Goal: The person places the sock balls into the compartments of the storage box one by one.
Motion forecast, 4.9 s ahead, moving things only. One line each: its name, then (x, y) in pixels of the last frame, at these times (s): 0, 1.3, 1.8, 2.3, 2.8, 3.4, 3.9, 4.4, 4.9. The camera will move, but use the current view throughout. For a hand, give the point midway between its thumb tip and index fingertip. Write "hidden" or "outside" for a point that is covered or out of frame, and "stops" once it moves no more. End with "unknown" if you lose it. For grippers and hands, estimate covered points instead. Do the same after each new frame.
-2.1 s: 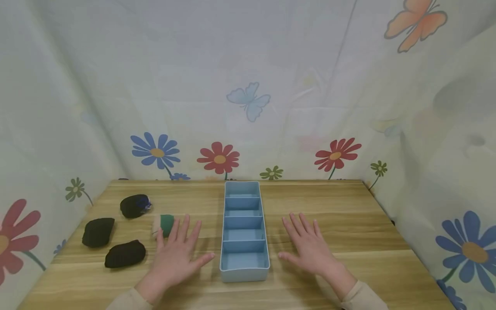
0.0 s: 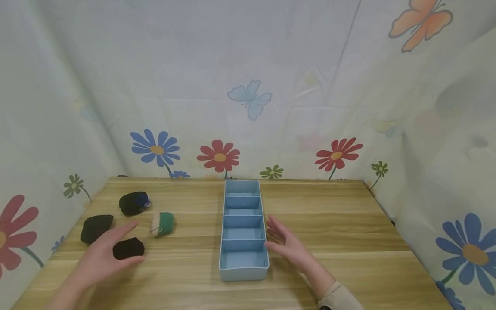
oval black sock ball: (125, 251) (125, 251) (123, 251) (124, 251) (124, 250) (130, 249) (143, 243) (158, 238) (173, 230)
left hand: (140, 236) (124, 246) (124, 246) (124, 246) (125, 246) (130, 245) (142, 239) (157, 234) (170, 226)

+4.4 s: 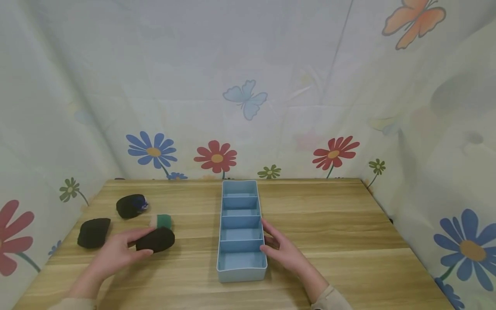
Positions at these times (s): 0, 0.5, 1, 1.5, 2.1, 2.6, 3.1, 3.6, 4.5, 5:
oval black sock ball: (155, 240) (169, 232) (183, 221) (200, 208) (219, 198) (231, 189) (234, 185) (236, 186) (241, 192) (240, 193)
left hand: (154, 236) (168, 228) (181, 218) (196, 206) (216, 195) (227, 186) (230, 182) (232, 182) (233, 187) (232, 187)

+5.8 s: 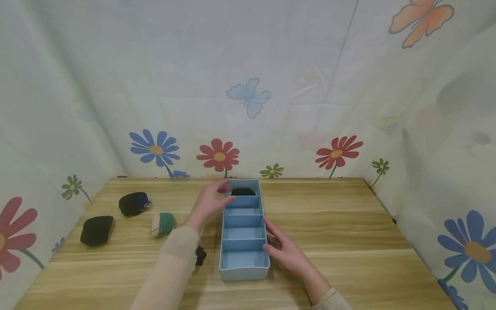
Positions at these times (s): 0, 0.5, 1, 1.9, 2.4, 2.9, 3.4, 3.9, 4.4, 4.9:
left hand: (229, 187) (223, 187) (210, 189) (189, 200) (178, 206) (170, 209) (163, 211) (162, 213) stops

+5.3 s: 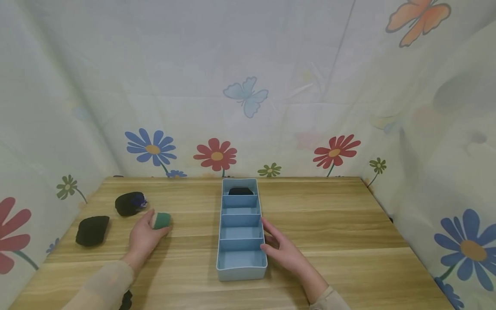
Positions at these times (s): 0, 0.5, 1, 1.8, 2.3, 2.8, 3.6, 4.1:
green and beige sock ball: (160, 221) (160, 220) (167, 217) (185, 211) (192, 203) (208, 198) (230, 190) (238, 193)
left hand: (158, 218) (157, 216) (166, 214) (183, 208) (191, 199) (206, 194) (228, 188) (237, 191)

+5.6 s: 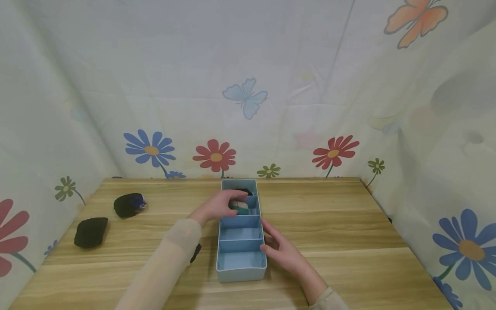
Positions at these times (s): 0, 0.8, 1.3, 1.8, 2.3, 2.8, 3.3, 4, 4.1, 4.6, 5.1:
left hand: (239, 202) (233, 196) (228, 196) (216, 193) (196, 191) (173, 192) (148, 197) (111, 202) (106, 204) (89, 210) (86, 215)

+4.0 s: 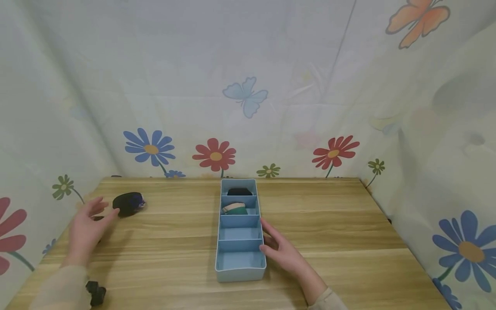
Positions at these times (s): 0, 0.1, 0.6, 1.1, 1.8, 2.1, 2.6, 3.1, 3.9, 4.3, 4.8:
squarish black sock ball: (92, 230) (92, 230) (92, 230) (92, 230) (91, 229) (91, 229) (92, 229) (94, 230) (115, 224) (129, 220) (145, 217)
left hand: (109, 201) (104, 203) (87, 209) (83, 214) (90, 219) (90, 221) (90, 222) (91, 223) (112, 218) (127, 216) (145, 213)

